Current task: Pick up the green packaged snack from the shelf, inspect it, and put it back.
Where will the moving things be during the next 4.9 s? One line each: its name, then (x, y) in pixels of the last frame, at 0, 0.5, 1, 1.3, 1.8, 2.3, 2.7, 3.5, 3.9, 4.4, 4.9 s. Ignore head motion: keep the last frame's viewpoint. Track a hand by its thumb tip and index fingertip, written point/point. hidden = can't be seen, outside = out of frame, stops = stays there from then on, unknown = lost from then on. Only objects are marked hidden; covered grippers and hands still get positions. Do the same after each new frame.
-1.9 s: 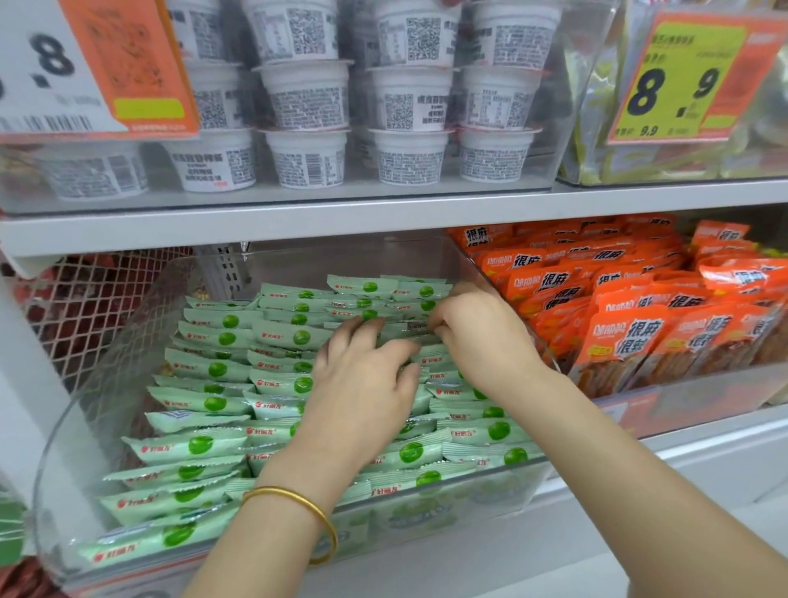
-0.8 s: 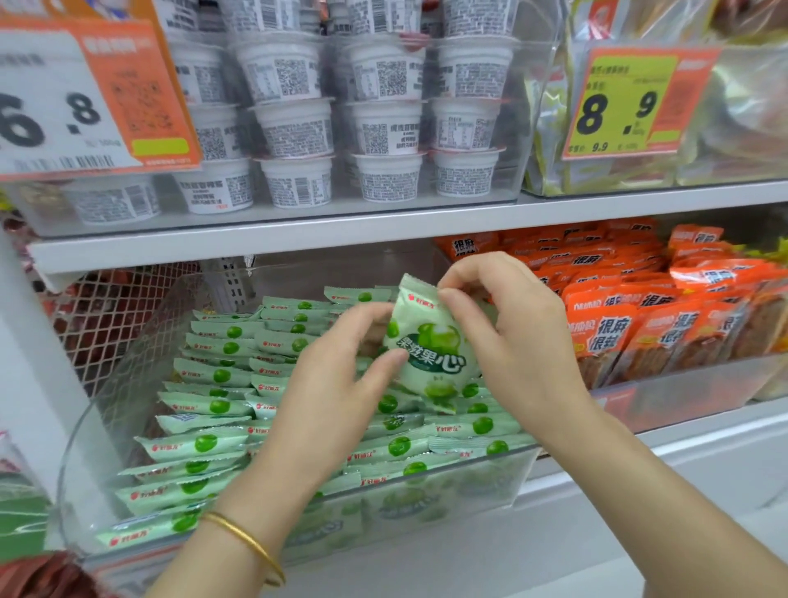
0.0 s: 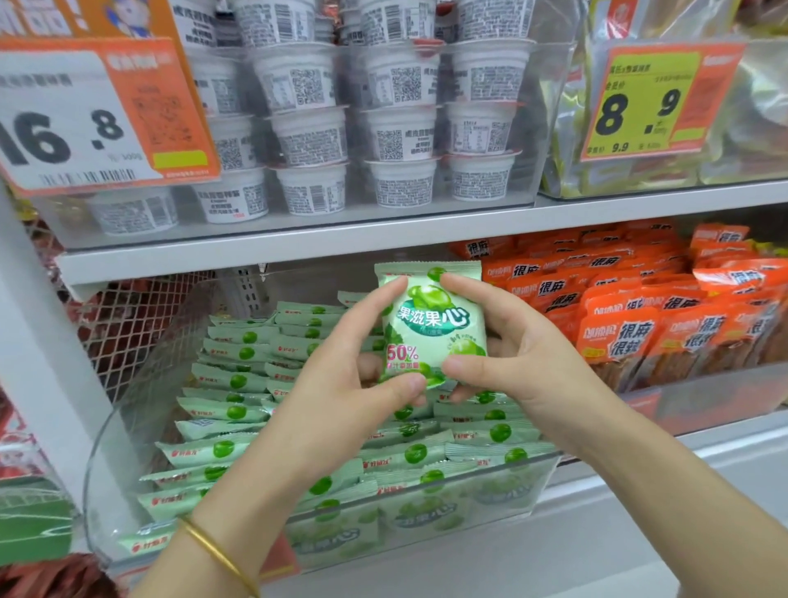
green candy packet: (431, 325) (435, 330) (419, 311) (402, 330) (436, 340) (408, 329) (440, 307) (427, 341) (437, 361) (437, 361) hidden
green candy packet: hidden hidden hidden hidden hidden hidden hidden hidden (426, 319) (426, 331) (408, 323)
left hand: (422, 379)/(418, 272) (425, 378)/(426, 279) (430, 353)/(421, 296) (407, 363)/(398, 284) (440, 397)/(438, 289) (367, 320)/(372, 320) (372, 323)/(386, 308) (391, 359)/(391, 338) (408, 349)/(406, 330) (392, 348)/(388, 324) (403, 334)/(403, 313)
right hand: (446, 375)/(438, 280) (451, 377)/(445, 283) (469, 323)/(464, 237) (436, 323)/(424, 293) (457, 345)/(444, 290) (476, 345)/(443, 282) (469, 312)/(459, 287) (452, 326)/(435, 327) (470, 314)/(431, 292) (456, 318)/(444, 322) (471, 282)/(457, 259)

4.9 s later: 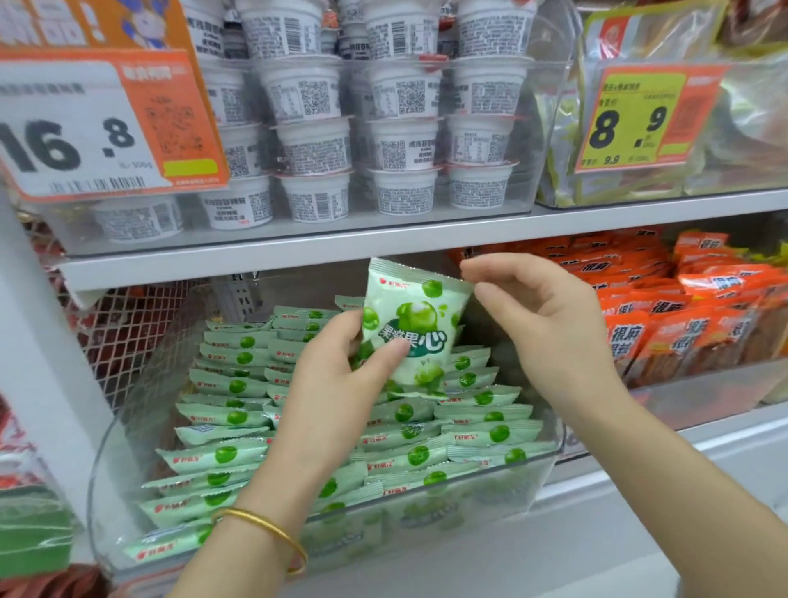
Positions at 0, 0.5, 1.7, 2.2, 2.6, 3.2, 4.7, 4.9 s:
green candy packet: (412, 328) (396, 371) (347, 355) (395, 351) (410, 343) (414, 341) (449, 306) (449, 304)
left hand: (407, 339)/(407, 319) (418, 405)/(396, 306) (346, 366)/(366, 332) (362, 347)/(378, 312) (380, 344)/(394, 309) (374, 365)/(404, 330) (419, 376)/(430, 379) (420, 374)/(431, 374)
right hand: (473, 288)/(460, 266) (393, 386)/(390, 322) (396, 391)/(396, 309) (410, 367)/(416, 350) (437, 344)/(430, 331) (460, 351)/(461, 288) (486, 303)/(481, 302) (495, 310)/(479, 295)

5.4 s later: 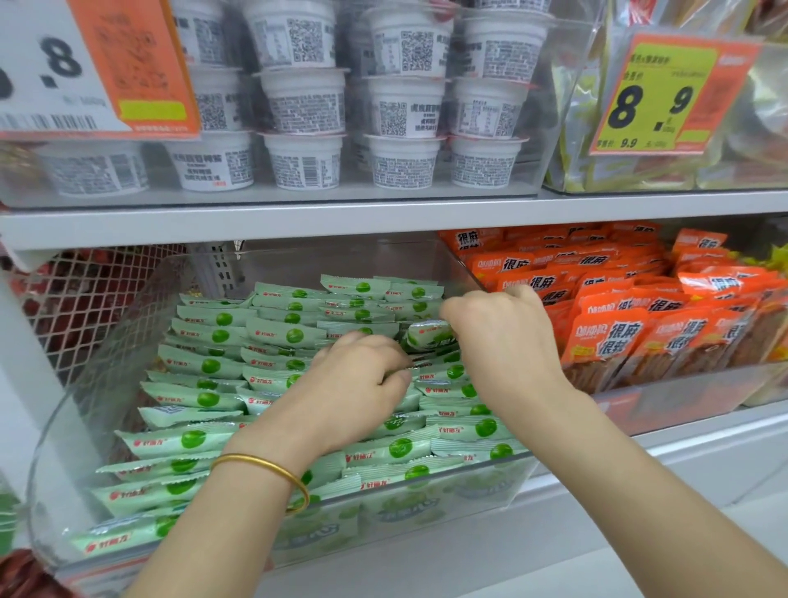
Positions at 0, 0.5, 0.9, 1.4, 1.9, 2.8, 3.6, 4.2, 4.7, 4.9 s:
green candy packet: (431, 335) (422, 344) (417, 343) (411, 341) hidden hidden hidden hidden hidden hidden
green candy packet: hidden hidden hidden hidden hidden (407, 320) (406, 316) (414, 310) (422, 302) (435, 314)
left hand: (408, 362)/(416, 356) (406, 364)/(414, 359) (405, 364)/(415, 350) (394, 359)/(398, 358) (385, 349)/(387, 336) (403, 343)/(396, 321) (397, 346)/(388, 319) (396, 345)/(387, 317) (423, 314)/(425, 287) (422, 302)/(434, 274)
right hand: (493, 352)/(460, 339) (468, 337)/(443, 349) (461, 336)/(436, 337) (440, 329)/(429, 333) (445, 346)/(418, 345) (432, 318)/(407, 312) (432, 321)/(410, 313) (441, 311)/(415, 287) (476, 297)/(424, 270) (490, 297)/(449, 272)

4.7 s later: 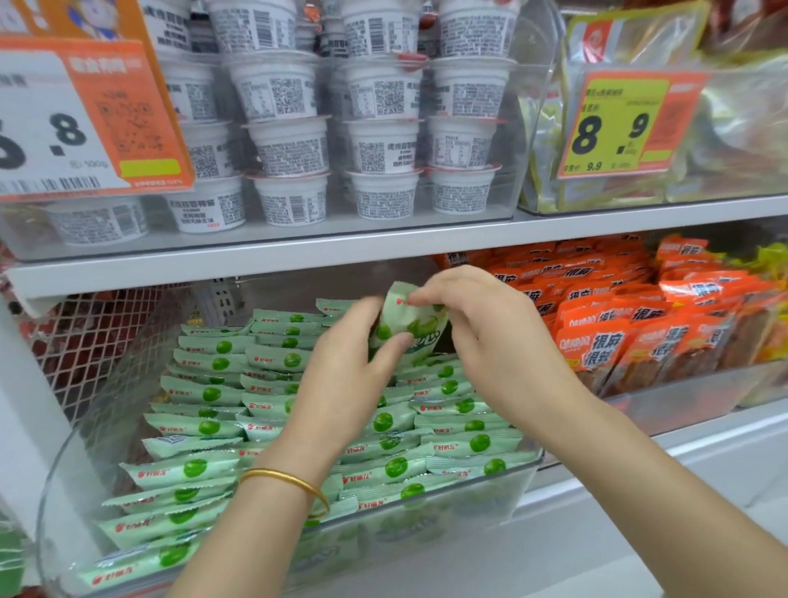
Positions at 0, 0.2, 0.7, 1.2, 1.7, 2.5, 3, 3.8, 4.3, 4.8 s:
green candy packet: (410, 324) (422, 335) (452, 356) (459, 358) (460, 355) (453, 344) (429, 337) (421, 342) (421, 343) (432, 343)
left hand: (413, 335)/(414, 309) (411, 323)/(420, 297) (449, 361)/(407, 278) (457, 407)/(408, 268) (456, 392)/(442, 293) (498, 403)/(442, 290) (419, 369)/(433, 309) (420, 377)/(407, 299) (409, 382)/(403, 295) (417, 370)/(419, 295)
right hand: (463, 316)/(412, 293) (475, 316)/(434, 294) (454, 335)/(444, 285) (489, 311)/(465, 289) (489, 310)/(468, 283) (466, 318)/(456, 263) (465, 327)/(458, 296) (434, 371)/(427, 288) (446, 371)/(427, 285) (459, 371)/(439, 287)

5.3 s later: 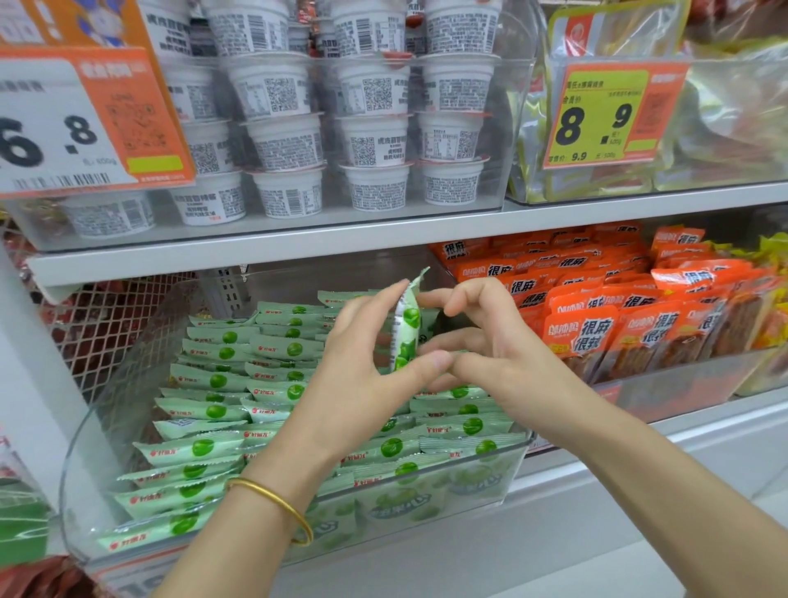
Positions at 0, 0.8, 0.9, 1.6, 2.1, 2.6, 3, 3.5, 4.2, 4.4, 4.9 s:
green candy packet: (408, 327) (421, 335) (419, 334) (432, 300) (414, 307) (397, 326) hidden hidden hidden hidden hidden
green candy packet: hidden hidden hidden hidden hidden hidden hidden (399, 315) (270, 347) (153, 400) outside
left hand: (449, 353)/(421, 273) (413, 334)/(422, 299) (410, 331)/(421, 299) (392, 326)/(393, 280) (382, 335)/(378, 283) (366, 339)/(367, 288) (364, 333)/(366, 282) (374, 336)/(373, 287) (274, 353)/(257, 348) (152, 385)/(117, 408) outside
right hand: (438, 357)/(444, 315) (426, 340)/(432, 288) (421, 343)/(427, 287) (446, 299)/(441, 280) (447, 301)/(436, 289) (436, 331)/(424, 324) (429, 312)/(414, 307) (436, 314)/(425, 316) (305, 339)/(293, 330) (152, 348)/(145, 343) outside

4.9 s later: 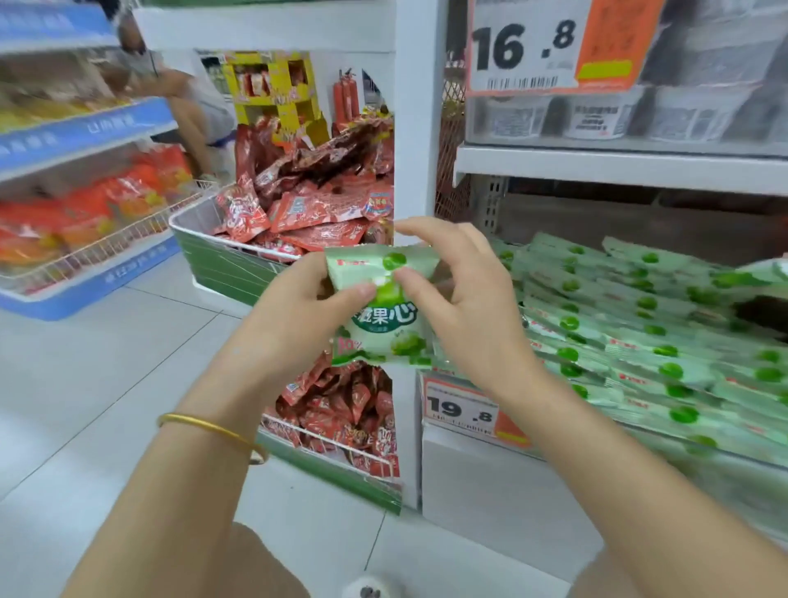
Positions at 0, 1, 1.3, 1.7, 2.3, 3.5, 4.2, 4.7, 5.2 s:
green candy packet: (382, 306) (303, 326) (386, 325) (622, 300) (746, 314) (787, 269) (721, 293) (703, 296) (717, 297)
left hand: (374, 278)/(377, 269) (298, 305)/(257, 280) (397, 300)/(375, 277) (682, 337)/(607, 259) (753, 320)/(786, 296) (728, 274)/(742, 216) (651, 289)/(672, 250) (661, 292)/(679, 259) (664, 291)/(682, 267)
right hand: (394, 265)/(384, 224) (308, 285)/(295, 281) (411, 276)/(387, 270) (621, 269)/(616, 267) outside/(760, 264) outside outside/(764, 300) (762, 298)/(732, 290) (787, 290)/(753, 263)

